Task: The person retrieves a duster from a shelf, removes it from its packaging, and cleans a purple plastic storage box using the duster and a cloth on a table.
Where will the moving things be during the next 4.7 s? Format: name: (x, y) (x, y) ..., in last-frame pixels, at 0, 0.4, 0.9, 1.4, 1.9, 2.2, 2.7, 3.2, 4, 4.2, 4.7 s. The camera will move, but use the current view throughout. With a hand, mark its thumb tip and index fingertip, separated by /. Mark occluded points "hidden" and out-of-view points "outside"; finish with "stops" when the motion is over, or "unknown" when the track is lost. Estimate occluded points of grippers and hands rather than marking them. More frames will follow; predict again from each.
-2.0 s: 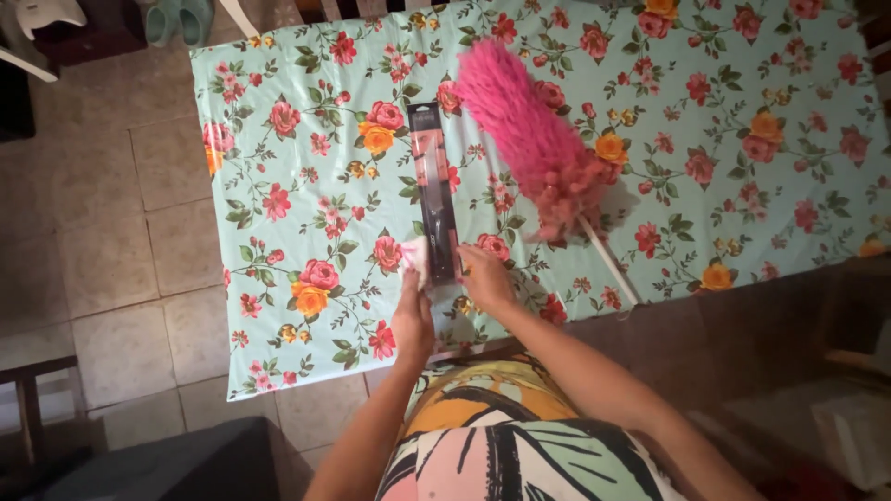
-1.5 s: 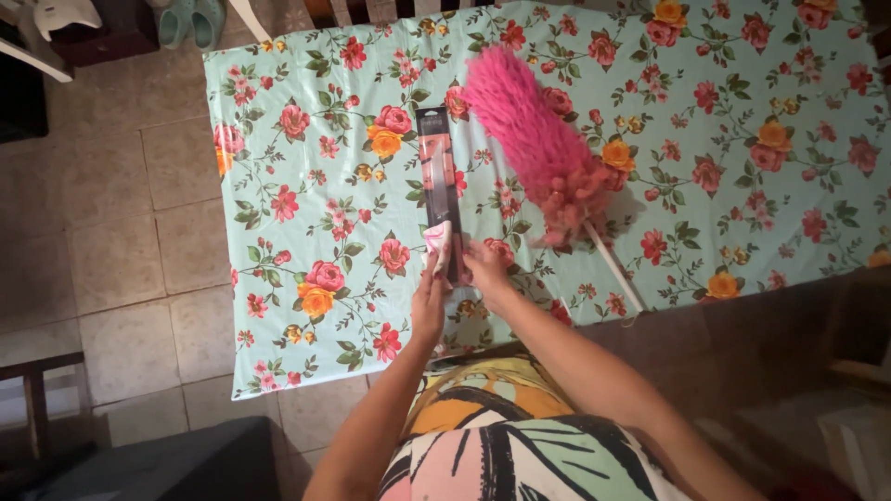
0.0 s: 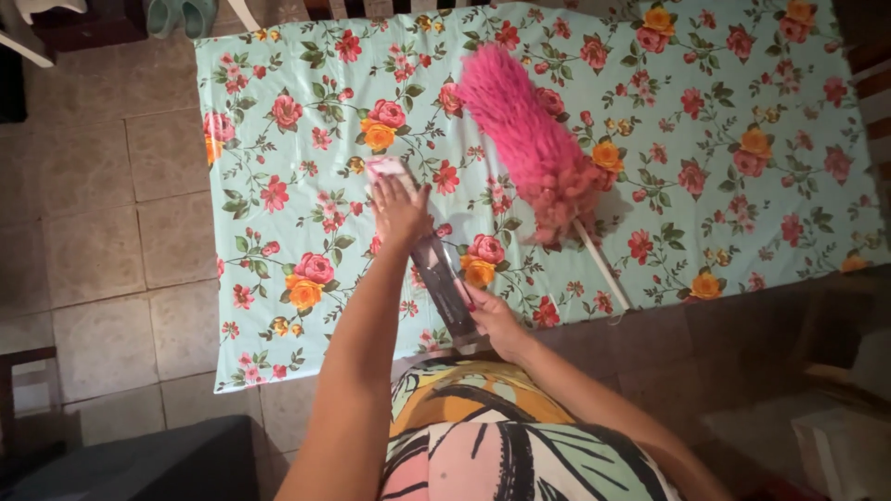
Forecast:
knife in black and pink packaging: (429, 255) (451, 234) (445, 221) (413, 232) (400, 239) (397, 243) (409, 234) (410, 252) (416, 232) (411, 233) (395, 225)
small white and pink cloth: (388, 177) (392, 186) (422, 207) (455, 231) (445, 211) (442, 213) (387, 279) (406, 132) (445, 161) (454, 141) (378, 160)
left hand: (429, 184)/(392, 178) (416, 205)/(401, 194) (411, 230)/(431, 223) (432, 233)/(399, 216) (374, 239)/(412, 226) (368, 239)/(406, 226) (359, 245)/(391, 235) (408, 281)/(406, 244) (431, 286)/(412, 228) (427, 298)/(398, 226) (413, 291)/(387, 220)
right hand: (462, 311)/(460, 279) (485, 311)/(483, 276) (476, 293)/(476, 261) (443, 307)/(436, 273) (451, 249)/(434, 217) (456, 232)/(442, 219) (399, 336)/(364, 296) (398, 182)/(391, 134) (420, 145)/(432, 141) (444, 132)/(453, 130) (395, 199)/(357, 169)

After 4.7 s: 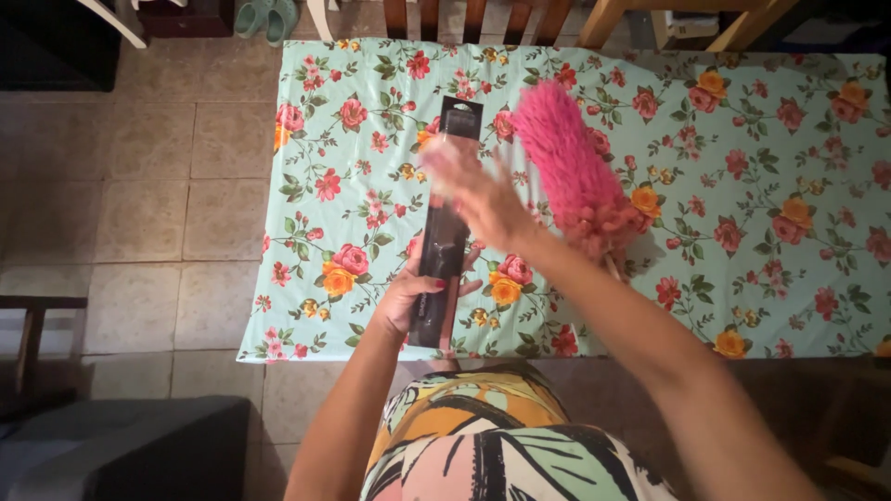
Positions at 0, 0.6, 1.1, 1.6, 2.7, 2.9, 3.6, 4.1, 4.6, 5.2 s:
knife in black and pink packaging: (444, 223) (451, 209) (445, 199) (444, 195) (447, 201) (433, 185) (429, 160) (432, 168) (407, 178) (419, 184)
small white and pink cloth: (443, 159) (439, 232) (481, 212) (445, 274) (466, 162) (458, 211) (434, 268) (427, 208) (446, 286) (506, 252)
left hand: (450, 286)/(437, 217) (447, 281)/(438, 216) (443, 278)/(431, 208) (415, 231)/(430, 211) (422, 237)/(436, 203) (413, 219)/(419, 196) (391, 205)/(415, 172) (397, 215)/(423, 177) (406, 209)/(425, 182) (417, 215)/(427, 192)
right hand: (449, 198)/(423, 163) (458, 258)/(436, 243) (513, 215)/(489, 202) (434, 345)/(404, 302) (475, 179)/(452, 163) (462, 241)/(444, 230) (442, 300)/(417, 275) (389, 286)/(407, 216) (459, 315)/(439, 300) (479, 262)/(470, 257)

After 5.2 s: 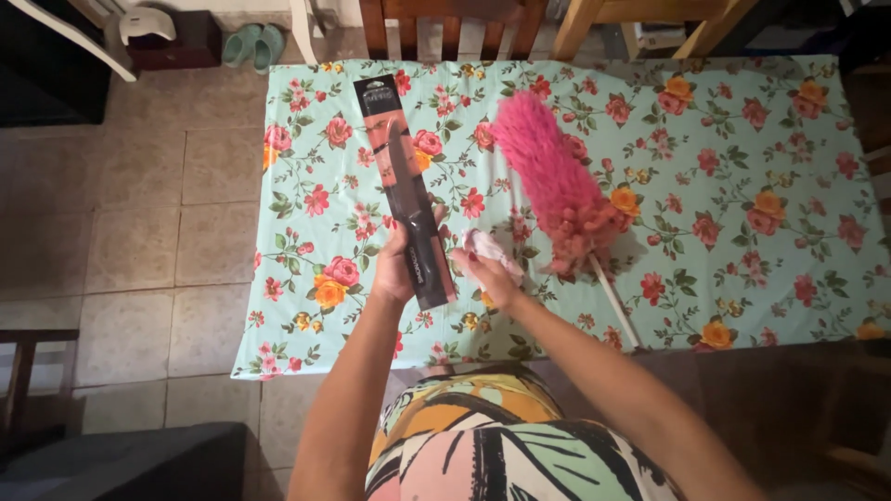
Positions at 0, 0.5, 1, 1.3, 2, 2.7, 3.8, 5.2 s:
knife in black and pink packaging: (402, 191) (440, 193) (486, 215) (507, 220) (610, 274) (812, 397) outside outside
small white and pink cloth: (491, 255) (504, 267) (504, 267) (504, 267) (504, 267) (504, 267) hidden hidden
left hand: (401, 221)/(410, 199) (425, 195)/(428, 175) (455, 140)/(468, 123) (491, 164)/(491, 131) (621, 214)/(625, 184) (854, 350)/(875, 336) outside outside
right hand: (464, 264)/(456, 260) (471, 291)/(468, 276) (498, 317)/(498, 303) (514, 327)/(515, 309) (587, 372)/(590, 360) (713, 482)/(733, 464) outside outside

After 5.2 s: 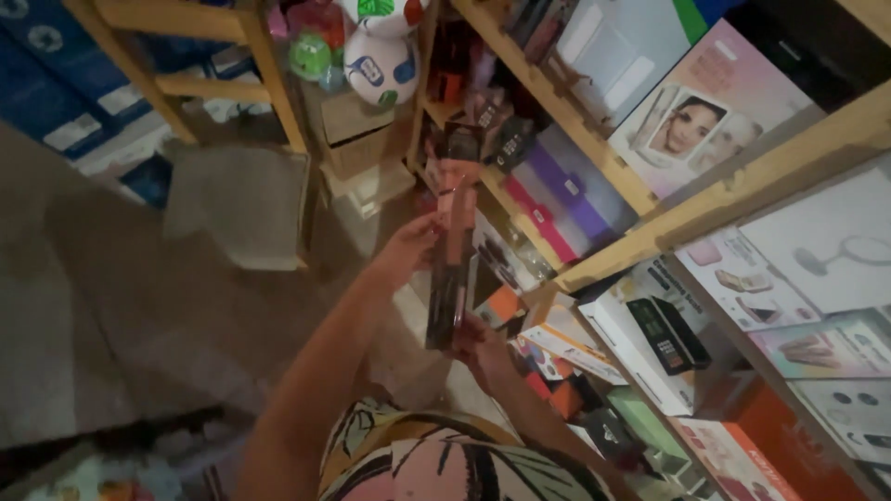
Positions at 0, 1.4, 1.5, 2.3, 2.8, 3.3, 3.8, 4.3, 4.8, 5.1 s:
knife in black and pink packaging: (452, 239) (476, 28) (486, 18) outside outside outside outside outside outside outside
left hand: (439, 233)/(445, 218) (454, 32)/(460, 20) (465, 22)/(466, 16) outside outside outside outside outside (465, 1)/outside (471, 53)/(486, 28)
right hand: (453, 335)/(451, 310) (446, 94)/(455, 70) (454, 84)/(461, 56) (491, 17)/outside outside (454, 0)/outside outside outside (453, 29)/(482, 7) (468, 71)/(502, 57)

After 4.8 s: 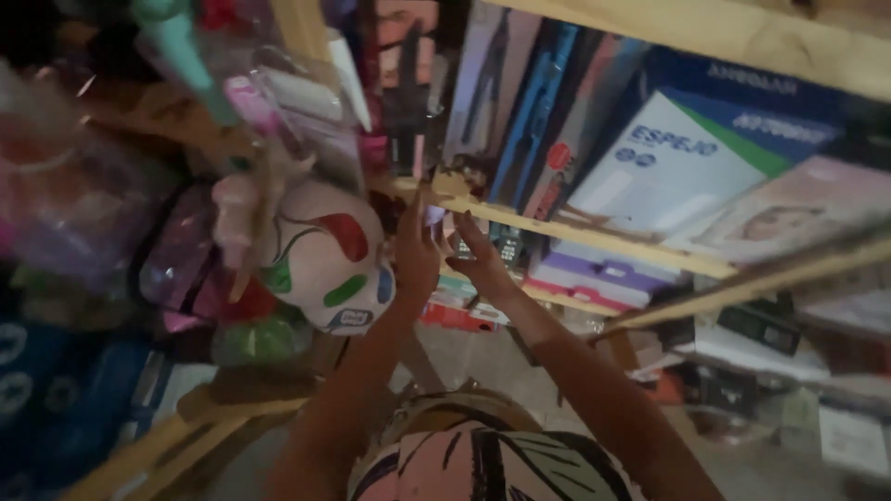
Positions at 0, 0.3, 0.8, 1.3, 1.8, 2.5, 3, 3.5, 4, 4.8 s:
purple plastic storage box with translucent lid: (601, 269) (601, 269) (601, 269) (609, 270) (623, 277) (605, 283) (607, 307) (629, 315) (661, 328) (822, 466)
left hand: (435, 218)/(420, 191) (473, 256)/(474, 226) (535, 273)/(526, 257) (560, 231)/(547, 233) (588, 215)/(567, 216) (556, 269)/(547, 257) (537, 322)/(530, 292) (570, 301)/(539, 292) (630, 317)/(594, 309) (802, 442)/(742, 401)
right hand: (445, 255)/(454, 209) (487, 279)/(508, 239) (615, 308)/(637, 284) (678, 274)/(681, 279) (687, 264)/(683, 268) (674, 304)/(674, 297) (679, 360)/(694, 345) (711, 377)/(722, 354) (735, 389)/(748, 368) outside

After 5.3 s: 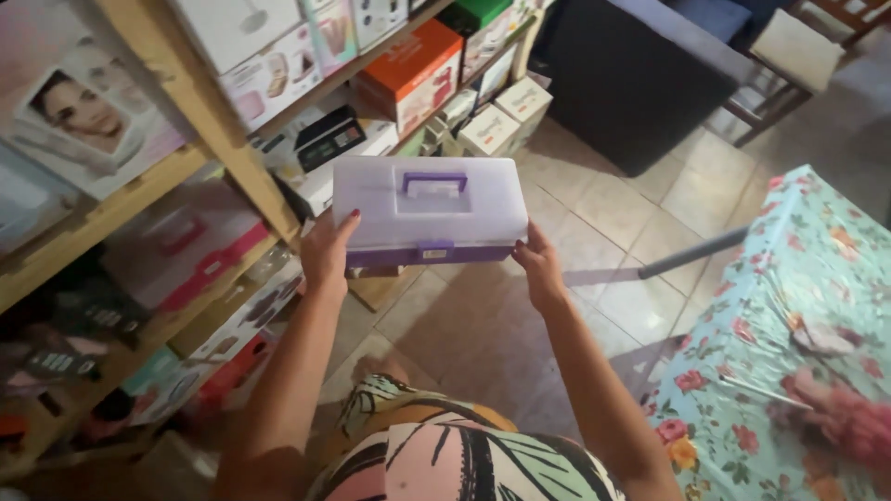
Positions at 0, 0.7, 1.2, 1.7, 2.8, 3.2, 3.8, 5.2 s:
purple plastic storage box with translucent lid: (430, 209) (535, 162) (613, 169) (721, 182) (885, 230) outside outside outside
left hand: (364, 211)/(347, 216) (480, 140)/(457, 139) (572, 135)/(550, 130) (693, 136)/(668, 132) outside/(861, 169) outside/(880, 181) outside/(883, 196) outside
right hand: (513, 240)/(522, 212) (595, 221)/(612, 193) (658, 235)/(682, 223) (750, 257)/(776, 249) (877, 311)/outside (890, 304)/outside (877, 306)/outside (817, 356)/(838, 366)

